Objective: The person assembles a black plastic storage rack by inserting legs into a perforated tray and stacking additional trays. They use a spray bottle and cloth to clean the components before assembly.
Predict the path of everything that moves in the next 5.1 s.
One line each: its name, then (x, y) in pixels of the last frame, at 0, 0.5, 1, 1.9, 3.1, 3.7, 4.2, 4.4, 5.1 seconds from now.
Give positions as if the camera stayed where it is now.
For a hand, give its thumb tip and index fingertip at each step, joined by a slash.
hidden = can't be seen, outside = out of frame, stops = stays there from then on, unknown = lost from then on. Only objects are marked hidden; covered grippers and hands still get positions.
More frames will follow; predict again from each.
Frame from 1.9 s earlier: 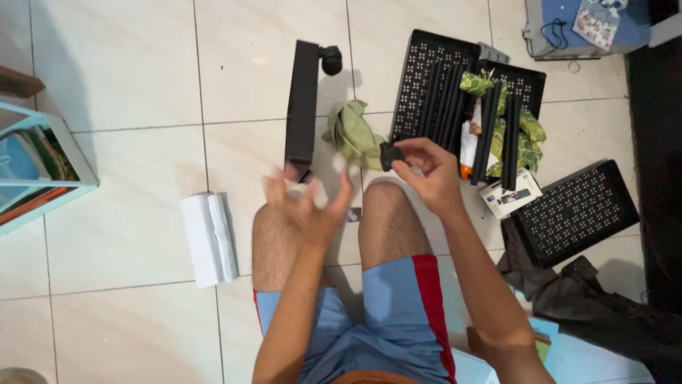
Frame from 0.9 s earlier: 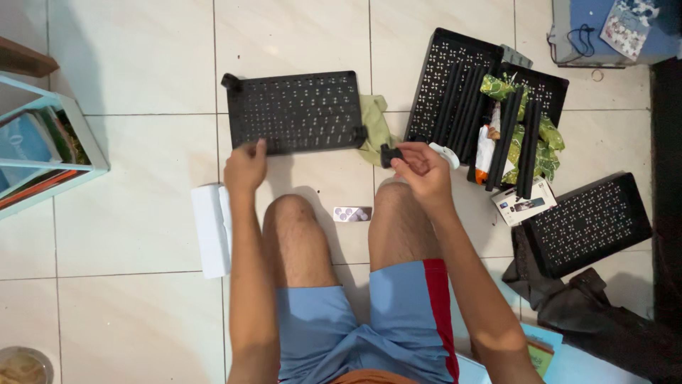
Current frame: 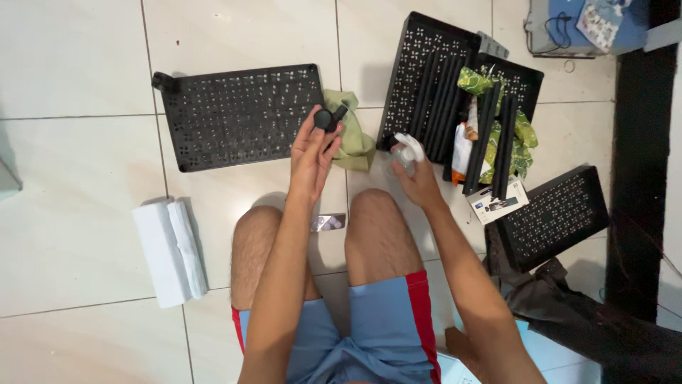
black caster wheel: (327, 119) (325, 118) (328, 121) (339, 124) (338, 127) (343, 130) (340, 124) (336, 124) (320, 122)
clear spray bottle with white nozzle: (407, 153) (365, 148) (360, 148) (358, 151) (363, 153) (374, 141) (364, 151) (366, 149) (423, 156)
left hand: (321, 133)/(320, 113) (320, 128)/(314, 105) (323, 132)/(316, 109) (334, 134)/(331, 119) (344, 140)/(338, 115) (347, 144)/(340, 124) (324, 125)/(340, 126) (322, 123)/(346, 132) (306, 123)/(316, 110)
right hand: (391, 165)/(396, 145) (358, 160)/(355, 127) (354, 158)/(353, 131) (354, 160)/(352, 136) (361, 163)/(357, 140) (367, 151)/(368, 129) (360, 166)/(358, 135) (361, 160)/(361, 132) (405, 156)/(414, 134)

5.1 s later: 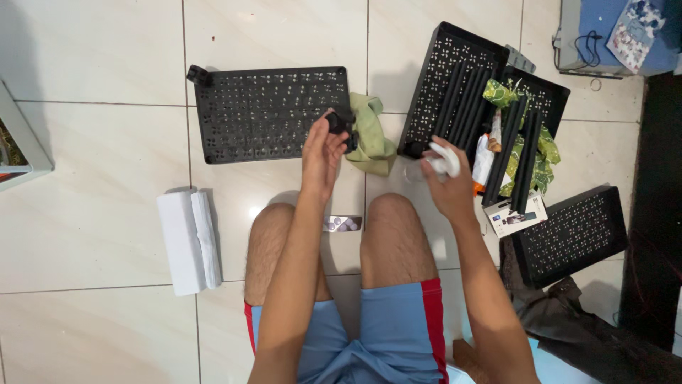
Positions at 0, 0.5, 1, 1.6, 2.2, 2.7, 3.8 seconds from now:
black caster wheel: (337, 123) (329, 124) (326, 122) (351, 133) (352, 147) (350, 147) (322, 126)
light green cloth: (370, 133) (370, 133) (368, 113) (368, 133) (368, 142) (364, 138) (338, 194)
left hand: (323, 122)/(333, 110) (313, 123)/(324, 109) (323, 122)/(322, 105) (355, 141)/(351, 122) (360, 159)/(359, 139) (365, 155)/(361, 133) (320, 127)/(333, 116)
right hand: (420, 163)/(430, 140) (414, 161)/(422, 133) (391, 129)/(399, 114) (388, 113)/(383, 120) (370, 142)/(366, 129) (369, 130)/(366, 113) (345, 178)/(342, 171)

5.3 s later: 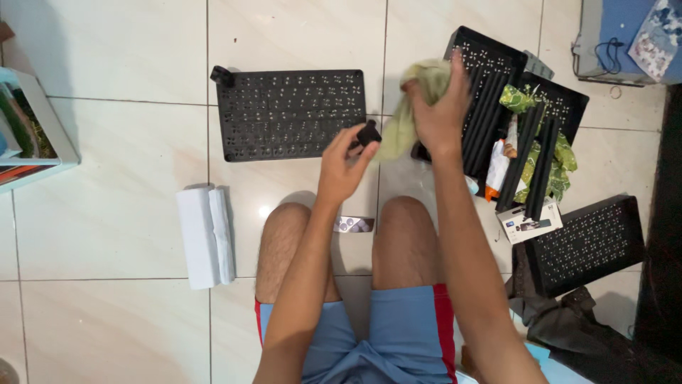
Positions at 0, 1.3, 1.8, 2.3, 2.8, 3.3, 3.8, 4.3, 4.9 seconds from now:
black perforated base tray: (292, 114) (271, 128) (272, 125) (287, 114) stops
black caster wheel: (368, 134) (364, 117) (354, 118) (370, 115) stops
black caster wheel: hidden hidden hidden hidden (424, 154) (406, 139) (373, 143) (368, 142) (363, 137)
clear spray bottle with white nozzle: (470, 186) (470, 186) (470, 186) (470, 186) (470, 186) (470, 186) (470, 186) (431, 167) (391, 161)
light green cloth: (416, 98) (400, 80) stops
left hand: (373, 146)/(367, 128) (340, 161)/(319, 127) (341, 160)/(322, 126) (343, 157)/(320, 126) (350, 146)/(345, 120) (380, 154)/(386, 135) (366, 148)/(370, 133) (358, 141)/(366, 131) (373, 148)/(361, 121)
right hand: (412, 79)/(442, 55) (360, 127)/(360, 110) (353, 135)/(350, 116) (366, 137)/(367, 105) (423, 170)/(418, 151) (408, 156)/(414, 137) (452, 198)/(490, 145) (415, 171)/(418, 153) (382, 165)/(385, 150)

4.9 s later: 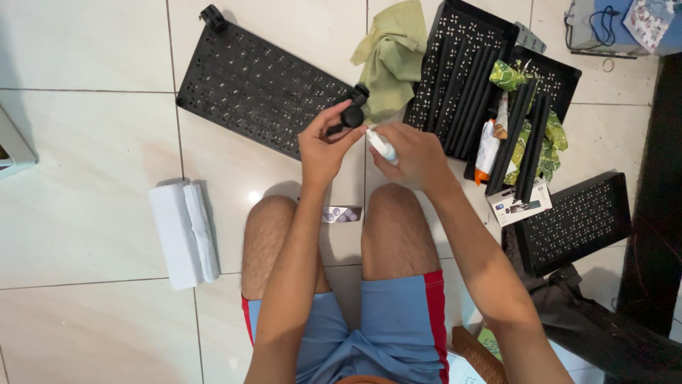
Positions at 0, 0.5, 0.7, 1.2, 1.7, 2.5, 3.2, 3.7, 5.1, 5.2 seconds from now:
black caster wheel: (352, 117) (352, 121) (359, 124) (357, 123) (357, 121) (356, 112) (332, 107) (335, 109) hidden hidden
clear spray bottle with white nozzle: (383, 147) (377, 148) (377, 151) (377, 153) (384, 147) (382, 149) (391, 158) (393, 167) stops
light green cloth: (390, 57) (390, 57) (390, 57) (390, 57) (390, 57) (390, 57) (390, 57) (385, 53) (317, 119) (327, 108)
left hand: (363, 129)/(350, 100) (363, 131)/(354, 102) (364, 137)/(359, 109) (365, 136)/(358, 108) (359, 131)/(355, 112) (360, 125)/(353, 107) (324, 114)/(332, 96) (339, 121)/(328, 93) (323, 116)/(326, 100) (322, 113)/(322, 94)
right hand: (372, 149)/(376, 132) (372, 155)/(370, 135) (371, 156)/(371, 137) (374, 162)/(373, 141) (376, 149)/(380, 135) (375, 152)/(377, 135) (387, 174)/(388, 126) (385, 74)/(393, 48) (332, 108)/(339, 80) (338, 99)/(340, 76)

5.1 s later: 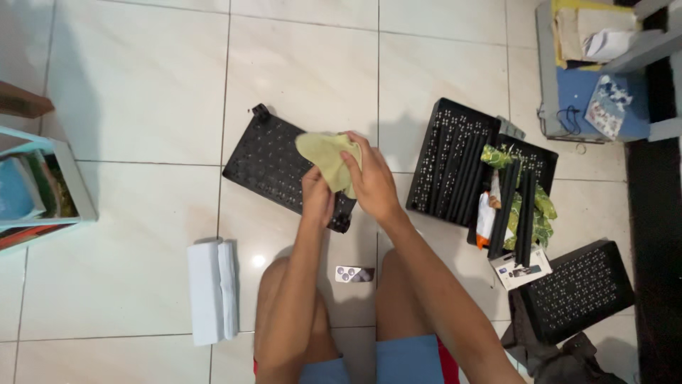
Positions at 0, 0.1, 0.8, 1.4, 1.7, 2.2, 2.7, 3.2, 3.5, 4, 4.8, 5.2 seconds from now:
black perforated base tray: (288, 169) (288, 169) (288, 169) (288, 169) (288, 169) (288, 169) (288, 169) (288, 169) (288, 169) (295, 127) (305, 134) (314, 123)
black caster wheel: (366, 148) (366, 148) (366, 148) (366, 148) (366, 148) (366, 148) (366, 148) (366, 148) (366, 148) (372, 128) (348, 67) (358, 56)
black caster wheel: hidden hidden hidden hidden hidden hidden hidden (333, 160) (317, 146) (264, 146) (282, 164) (304, 163)
light green cloth: (331, 158) (340, 150) (380, 114) (484, 156) (421, 135) (371, 122) (358, 141) (358, 153) (375, 77) (390, 78) stops
left hand: (336, 161)/(339, 149) (335, 160)/(336, 145) (369, 116)/(378, 110) (459, 150)/(461, 123) (410, 148)/(399, 117) (373, 145)/(367, 132) (356, 149)/(351, 140) (352, 162)/(348, 147) (325, 159)/(315, 137) (266, 142)/(242, 124) (296, 169)/(275, 163) (270, 182)/(273, 147)
right hand: (344, 150)/(349, 131) (348, 144)/(351, 129) (387, 109)/(396, 88) (481, 146)/(483, 121) (419, 137)/(412, 120) (364, 137)/(374, 110) (368, 136)/(361, 122) (360, 133)/(361, 131) (376, 70)/(390, 41) (335, 183)/(321, 155) (289, 179)/(273, 162) (298, 173)/(300, 159)

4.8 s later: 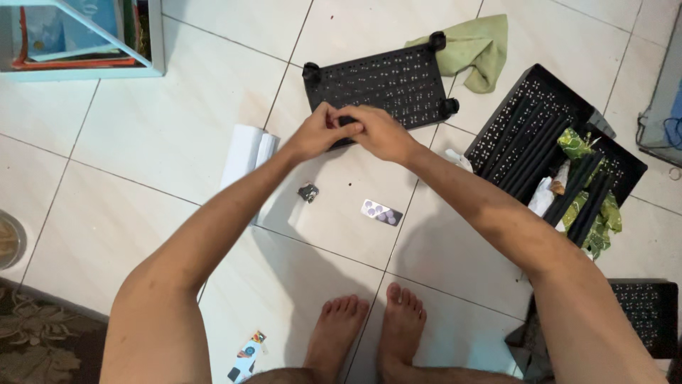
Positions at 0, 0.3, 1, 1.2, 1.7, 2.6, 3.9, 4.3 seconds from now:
black perforated base tray: (376, 94) (386, 90) (396, 89) (396, 91) (405, 88) (385, 94) (385, 87) (402, 100)
black caster wheel: (437, 42) (450, 35) hidden hidden hidden (396, 17) hidden hidden
black caster wheel: (343, 121) (364, 129) (365, 148) (363, 152) (367, 157) (374, 165) (339, 155) (391, 176)
left hand: (354, 131)/(335, 121) (324, 141)/(337, 107) (351, 158)/(363, 113) (352, 157)/(362, 114) (354, 158)/(364, 115) (361, 168)/(359, 125) (334, 143)/(341, 145) (355, 149)/(367, 125)
right hand: (346, 136)/(335, 115) (355, 136)/(360, 124) (363, 157)/(365, 137) (360, 166)/(359, 148) (378, 156)/(374, 134) (495, 149)/(515, 155) (424, 119)/(429, 110) (450, 114)/(443, 91)

